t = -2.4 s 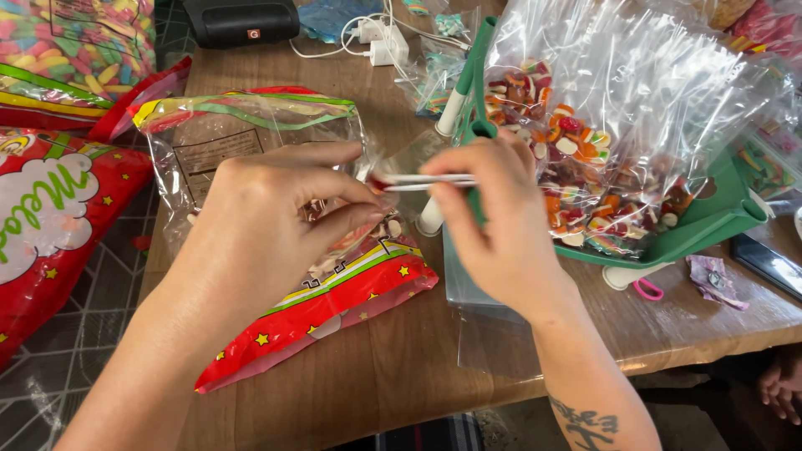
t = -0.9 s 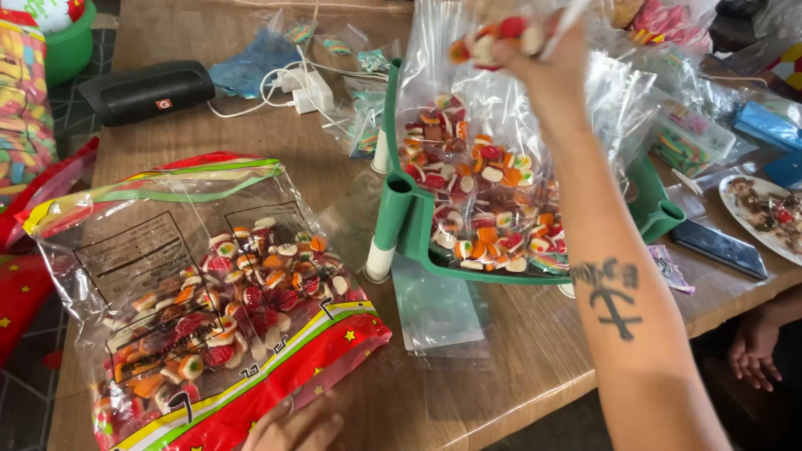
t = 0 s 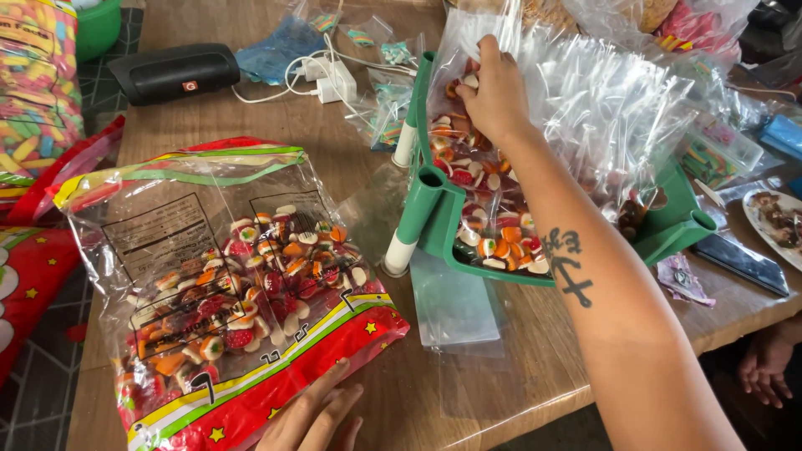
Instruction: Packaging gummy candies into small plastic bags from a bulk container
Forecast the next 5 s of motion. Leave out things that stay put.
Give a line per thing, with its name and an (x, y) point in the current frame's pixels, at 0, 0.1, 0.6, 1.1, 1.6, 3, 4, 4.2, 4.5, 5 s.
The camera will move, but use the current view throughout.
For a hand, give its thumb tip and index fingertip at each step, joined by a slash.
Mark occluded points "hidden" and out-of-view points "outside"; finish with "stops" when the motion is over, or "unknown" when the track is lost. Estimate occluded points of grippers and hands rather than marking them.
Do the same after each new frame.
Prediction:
white tweezers: (610, 56) (611, 60) (614, 82) (621, 422) hidden (386, 377) (337, 179) (361, 166) (396, 149) (363, 139)
large red and clear bag of gummies: (238, 294) (238, 294) (238, 294) (238, 294) (238, 294) (238, 294) (250, 292) (246, 288) (229, 265) (223, 290)
small clear bag filled with gummies: (474, 65) (469, 66) (479, 91) stops
small clear plastic bag: (476, 378) (476, 378) (476, 378) (514, 394) (469, 427) (237, 187) (215, 210) (191, 229) (180, 250) (71, 388)
left hand: (348, 408)/(355, 385) (346, 407)/(354, 385) (356, 408)/(365, 392) (480, 423)/(479, 436) outside (224, 252)/(207, 241) (124, 237)/(119, 235) (114, 232)/(107, 231) (80, 267)/(89, 258) (80, 295)/(68, 289)
right hand: (460, 87)/(477, 56) (456, 86)/(476, 53) (536, 110)/(562, 107) (556, 412)/(584, 421) (492, 441)/outside (401, 378)/(403, 375) (310, 200)/(341, 204) (328, 191)/(354, 191) (351, 181)/(374, 182) (323, 175)/(333, 172)

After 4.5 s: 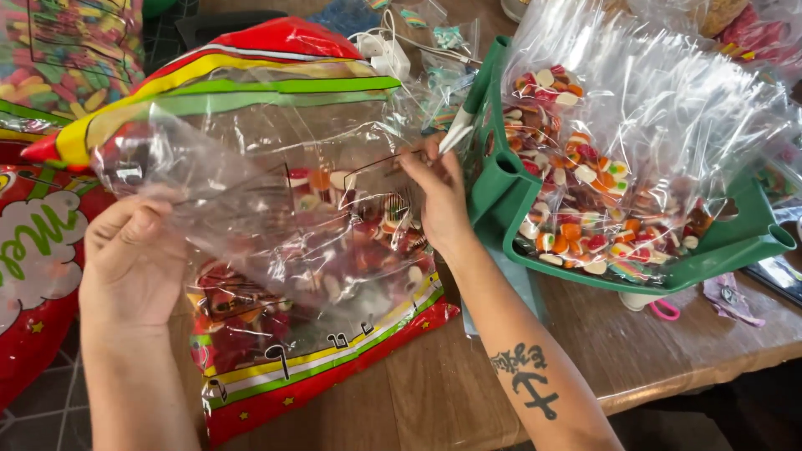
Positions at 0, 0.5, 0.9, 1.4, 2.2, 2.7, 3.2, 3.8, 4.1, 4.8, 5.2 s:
white tweezers: (455, 133) (425, 120) (414, 134) (335, 243) (367, 396) (328, 386) (321, 383) (459, 198) (435, 356) (355, 375) (534, 222)
large red and clear bag of gummies: (288, 232) (285, 255) (284, 254) (289, 262) (288, 255) stops
small clear plastic bag: (238, 213) (138, 332) (203, 248) (255, 181) (333, 199) (366, 207) (372, 207) (405, 211) (383, 204) (376, 205) (394, 217)
left hand: (151, 218)/(159, 211) (153, 244)/(146, 237) (158, 184)/(155, 196) (209, 154)/(207, 170) (309, 142)/(307, 132) (363, 186)/(358, 200) (376, 197)/(375, 196) (417, 232)/(403, 239) (391, 207)/(388, 204) (382, 201)/(348, 222) (395, 223)/(396, 231)
right hand: (406, 161)/(428, 165) (382, 152)/(390, 151) (369, 171)/(403, 134) (365, 250)/(355, 238) (383, 396)/(385, 390) (334, 392)/(342, 384) (338, 379)/(334, 384) (473, 210)/(474, 199) (451, 355)/(443, 332) (367, 368)/(371, 369) (535, 230)/(530, 223)

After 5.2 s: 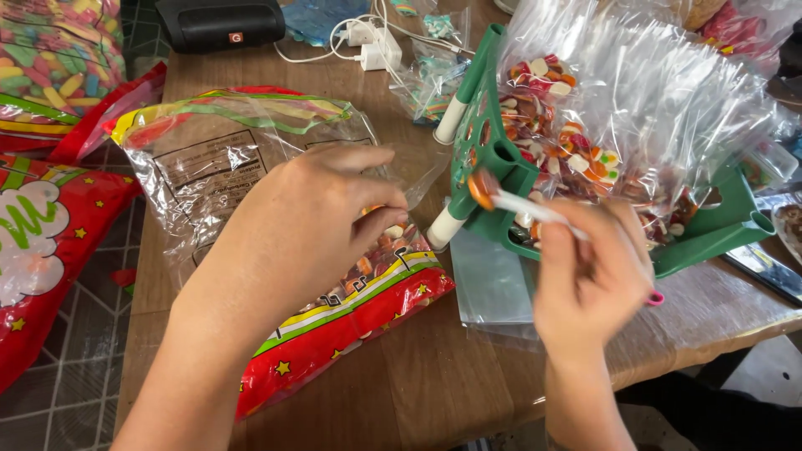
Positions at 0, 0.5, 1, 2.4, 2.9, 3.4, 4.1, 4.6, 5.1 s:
white tweezers: (533, 210) (397, 340) (380, 333) (370, 339) (447, 196) (370, 348) (383, 344) (456, 223) (322, 361)
small clear plastic bag: (391, 207) (379, 198) (379, 196) (378, 200) (384, 211) (365, 204) (375, 208) (373, 204) (360, 201)
left hand: (393, 213)/(393, 221) (381, 197)/(374, 200) (385, 197)/(370, 211) (368, 193)/(357, 218) (395, 215)/(389, 213) (359, 192)/(361, 190) (376, 199)/(362, 210) (365, 201)/(367, 208) (355, 189)/(345, 204)
right hand: (534, 219)/(529, 212) (412, 342)/(401, 327) (405, 331)/(396, 331) (388, 334)/(386, 340) (466, 202)/(464, 186) (384, 348)/(380, 338) (404, 333)/(397, 326) (463, 238)/(455, 221) (334, 358)/(331, 356)

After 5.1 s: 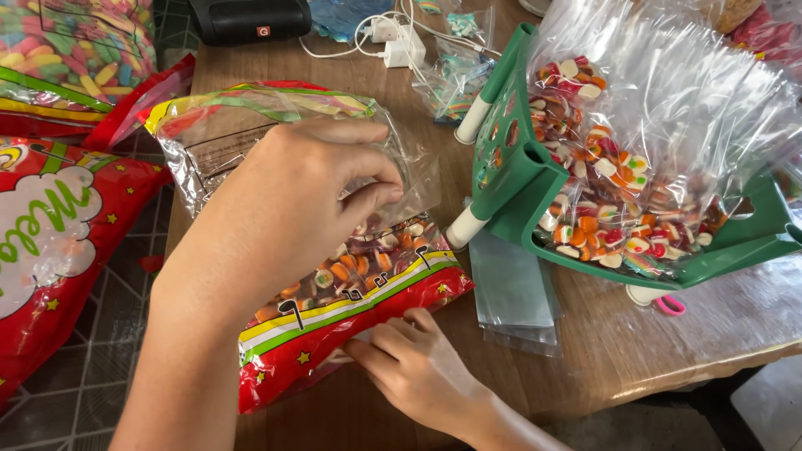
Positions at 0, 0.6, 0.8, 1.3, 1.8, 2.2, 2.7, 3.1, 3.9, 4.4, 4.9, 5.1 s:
white tweezers: (343, 356) (456, 183) (488, 229) (413, 321) (519, 210) (485, 275) (424, 304) (436, 332) (417, 345) (451, 196) (442, 313) (435, 311)
small clear plastic bag: (393, 198) (403, 206) (388, 203) (389, 202) (404, 206) (387, 207) (385, 206) (390, 207) (393, 211) (408, 220) (394, 215) (395, 219)
left hand: (390, 186)/(378, 201) (418, 205)/(411, 204) (386, 191)/(385, 197) (380, 187)/(380, 192) (411, 203)/(397, 209) (386, 188)/(385, 187) (391, 189)/(376, 193) (399, 185)/(379, 196) (396, 194)/(380, 217) (430, 219)/(414, 217) (396, 190)/(386, 206) (399, 192)/(387, 210)
right hand: (355, 353)/(352, 351) (485, 188)/(480, 176) (493, 242)/(482, 225) (423, 323)/(421, 321) (525, 223)/(515, 207) (501, 280)/(490, 260) (434, 305)/(430, 301) (455, 327)/(447, 327) (430, 341)/(429, 342) (470, 206)/(465, 186) (447, 324)/(443, 305) (437, 313)/(439, 312)

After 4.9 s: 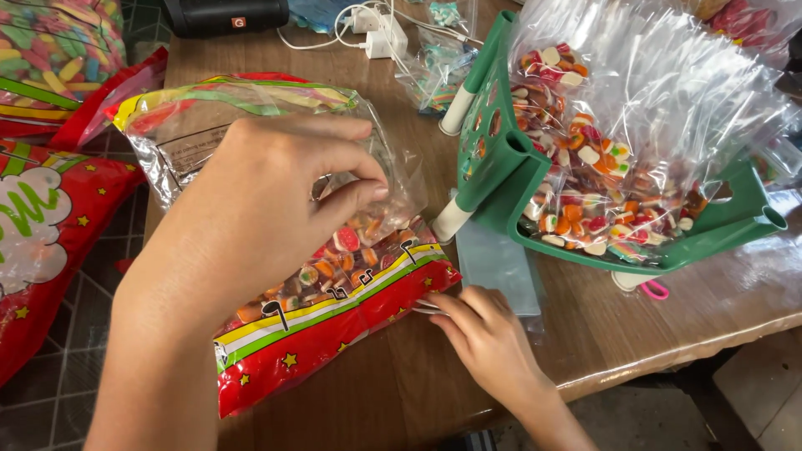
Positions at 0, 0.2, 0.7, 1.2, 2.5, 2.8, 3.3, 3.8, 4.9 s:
white tweezers: (429, 307) (422, 305) (443, 204) (397, 329) (439, 197) (435, 191) (482, 208) (312, 381) (337, 382)
small clear plastic bag: (372, 210) (374, 214) (382, 227) (366, 217) (371, 229) (370, 230) (365, 222) stops
left hand: (374, 184)/(364, 201) (377, 186)/(365, 205) (404, 205)/(388, 217) (367, 185)/(359, 200) (386, 204)/(374, 212) (386, 213)/(381, 216) (381, 194)/(371, 205) (371, 190)/(361, 201) (375, 194)/(364, 205)
right hand: (434, 318)/(430, 299) (424, 307)/(426, 306) (472, 213)/(465, 193) (408, 331)/(402, 319) (450, 204)/(444, 184) (450, 200)/(440, 180) (519, 207)/(501, 212) (321, 389)/(332, 373) (367, 366)/(361, 369)

